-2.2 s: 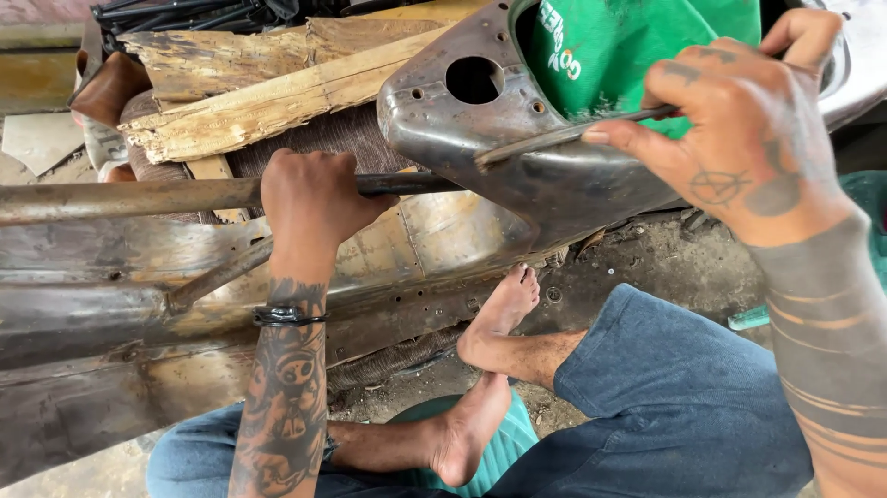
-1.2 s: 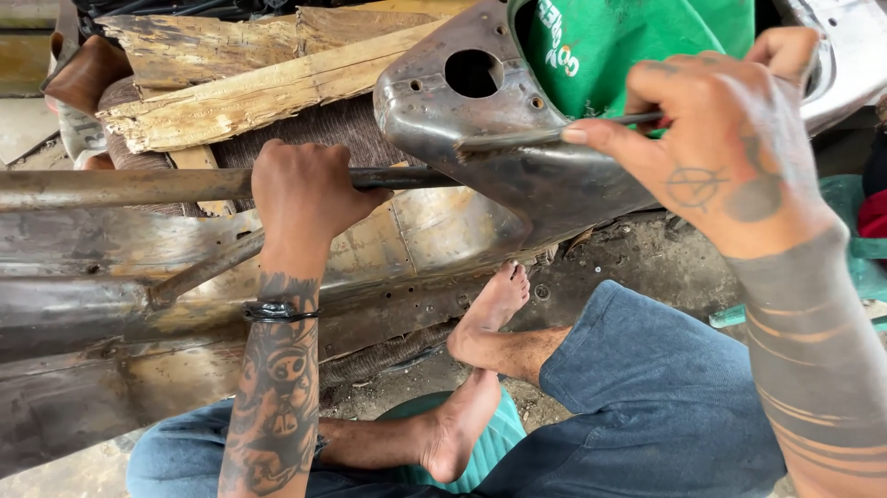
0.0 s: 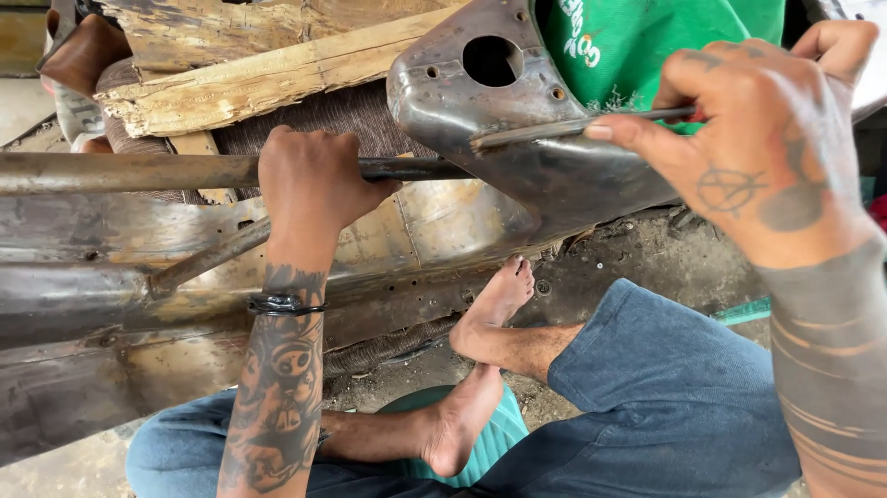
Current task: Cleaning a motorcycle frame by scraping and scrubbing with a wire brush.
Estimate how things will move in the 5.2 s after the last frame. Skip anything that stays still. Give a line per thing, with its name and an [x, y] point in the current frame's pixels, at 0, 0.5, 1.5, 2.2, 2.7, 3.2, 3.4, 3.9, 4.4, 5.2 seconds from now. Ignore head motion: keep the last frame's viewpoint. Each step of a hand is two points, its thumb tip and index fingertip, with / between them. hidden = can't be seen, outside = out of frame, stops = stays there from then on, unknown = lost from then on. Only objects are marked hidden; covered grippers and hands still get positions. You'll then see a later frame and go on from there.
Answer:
wire brush with red handle: [585, 126] [587, 126] [610, 129] [573, 119] [617, 73] [626, 72] [601, 91] [596, 86] [601, 77] [619, 89]
right hand: [593, 132]/[679, 123] [595, 128]/[677, 136] [631, 127]/[702, 143] [584, 118]/[664, 122] [656, 61]/[681, 85] [663, 70]/[661, 68] [641, 91]/[642, 88] [640, 87]/[637, 75] [636, 89]/[636, 72] [657, 97]/[649, 68]

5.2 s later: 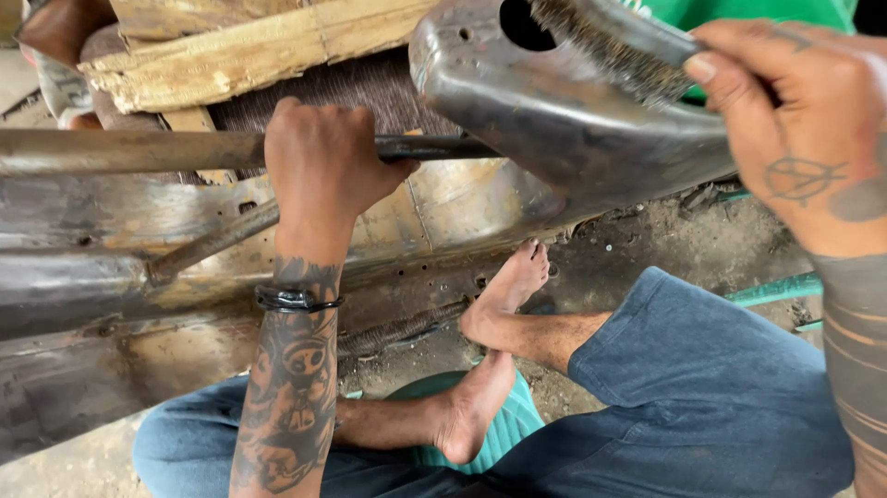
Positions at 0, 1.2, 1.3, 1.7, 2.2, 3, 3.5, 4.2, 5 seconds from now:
wire brush with red handle: [658, 48] hidden hidden hidden [685, 73] [654, 64] [592, 59] [600, 52] [573, 42]
left hand: [407, 143]/[346, 144] [402, 132]/[343, 129] [401, 132]/[343, 130] [402, 133]/[342, 132] [413, 142]/[352, 148] [410, 148]/[351, 157] [409, 147]/[349, 154] [408, 148]/[347, 155] [411, 156]/[355, 163]

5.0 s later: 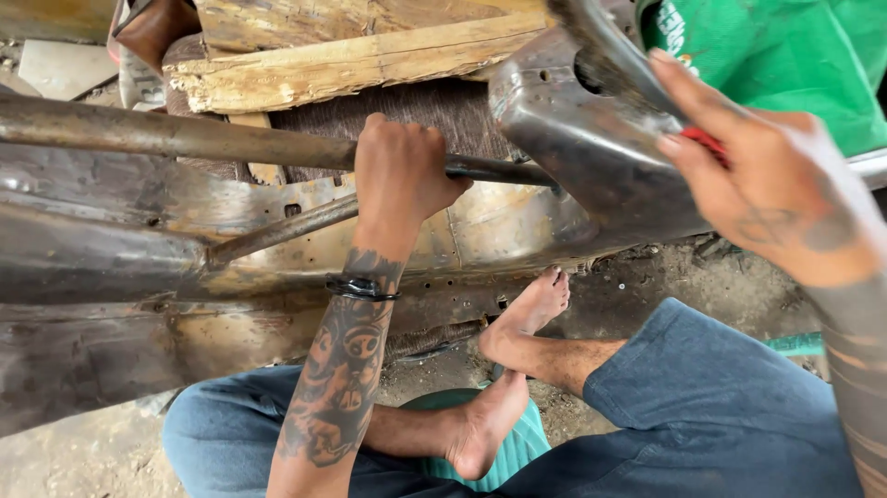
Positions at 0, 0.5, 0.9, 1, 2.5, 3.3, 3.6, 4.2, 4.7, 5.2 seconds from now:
wire brush with red handle: [640, 80] [633, 80] [681, 111] [651, 78] [674, 93] [660, 68] [664, 92] [658, 68] [699, 77] [685, 95]
right hand: [680, 149]/[663, 62] [671, 145]/[657, 58] [718, 177]/[704, 89] [693, 145]/[674, 63] [716, 167]/[694, 81] [702, 144]/[678, 53] [707, 165]/[685, 79] [688, 144]/[684, 54] [719, 152]/[717, 65] [713, 165]/[702, 82]

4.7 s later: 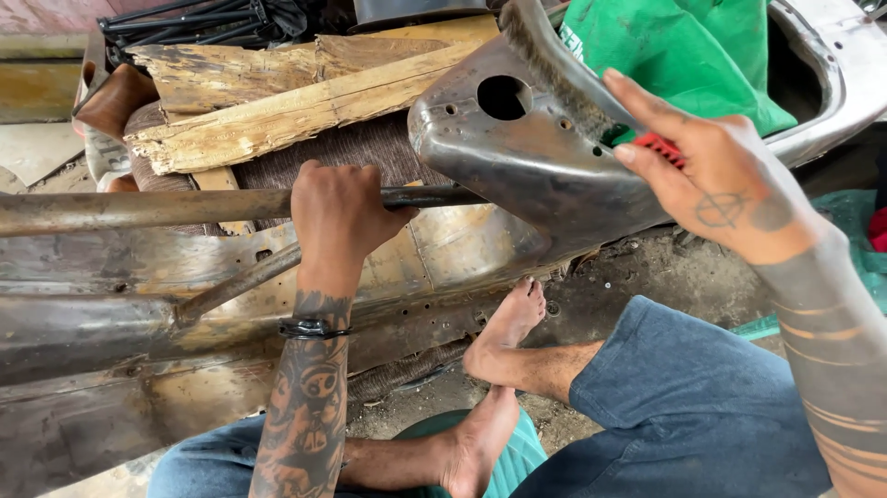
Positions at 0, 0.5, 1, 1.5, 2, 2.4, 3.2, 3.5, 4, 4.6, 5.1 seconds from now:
wire brush with red handle: [596, 91] [587, 109] [580, 104] [578, 106] [568, 111] [570, 98] [559, 97] [550, 91] [529, 105] [521, 85] [505, 93]
right hand: [629, 156]/[610, 79] [624, 169]/[599, 95] [618, 166]/[593, 92] [616, 168]/[591, 93] [606, 177]/[584, 102] [608, 163]/[586, 85] [601, 164]/[577, 84] [593, 162]/[567, 80] [567, 171]/[546, 92] [565, 154]/[538, 70] [552, 160]/[520, 79]

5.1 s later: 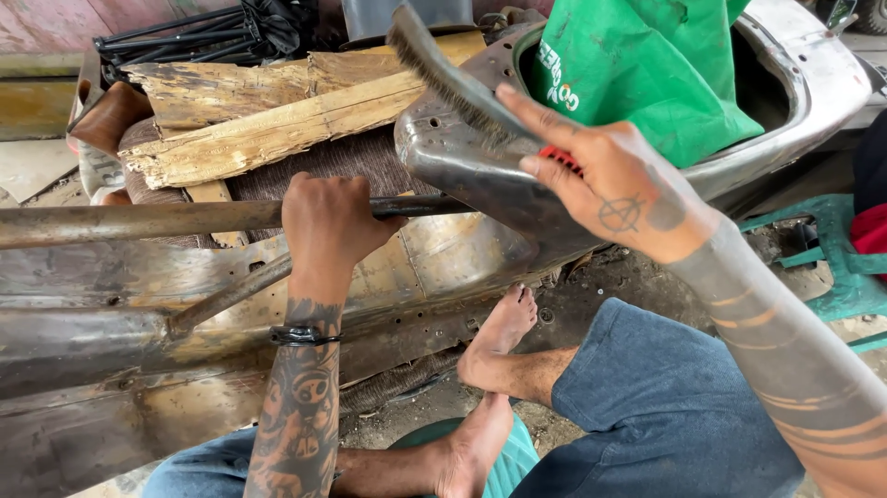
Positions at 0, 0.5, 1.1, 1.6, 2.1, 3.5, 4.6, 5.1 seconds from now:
wire brush with red handle: [488, 102] [473, 105] [503, 120] [497, 120] [507, 112] [435, 104] [473, 122] [484, 119]
right hand: [535, 166]/[503, 89] [521, 172]/[487, 96] [551, 183]/[517, 109] [550, 183]/[514, 109] [559, 176]/[526, 103] [502, 162]/[452, 90] [537, 178]/[492, 111] [538, 183]/[504, 110]

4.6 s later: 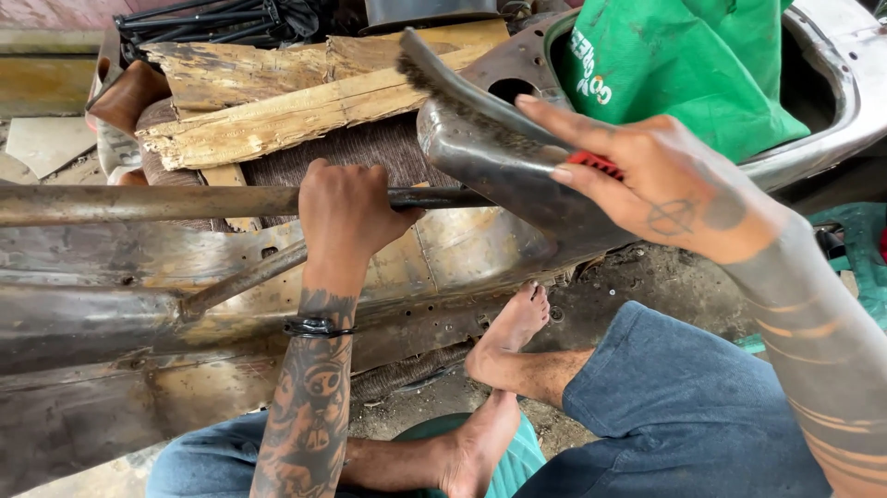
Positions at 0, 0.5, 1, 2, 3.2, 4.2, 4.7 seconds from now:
wire brush with red handle: [504, 115] [515, 112] [509, 115] [561, 113] [576, 96] [600, 111] [586, 108]
right hand: [567, 175]/[525, 104] [567, 180]/[537, 103] [567, 182]/[529, 103] [603, 185]/[578, 108] [607, 173]/[591, 82] [633, 178]/[606, 96] [624, 175]/[600, 97]

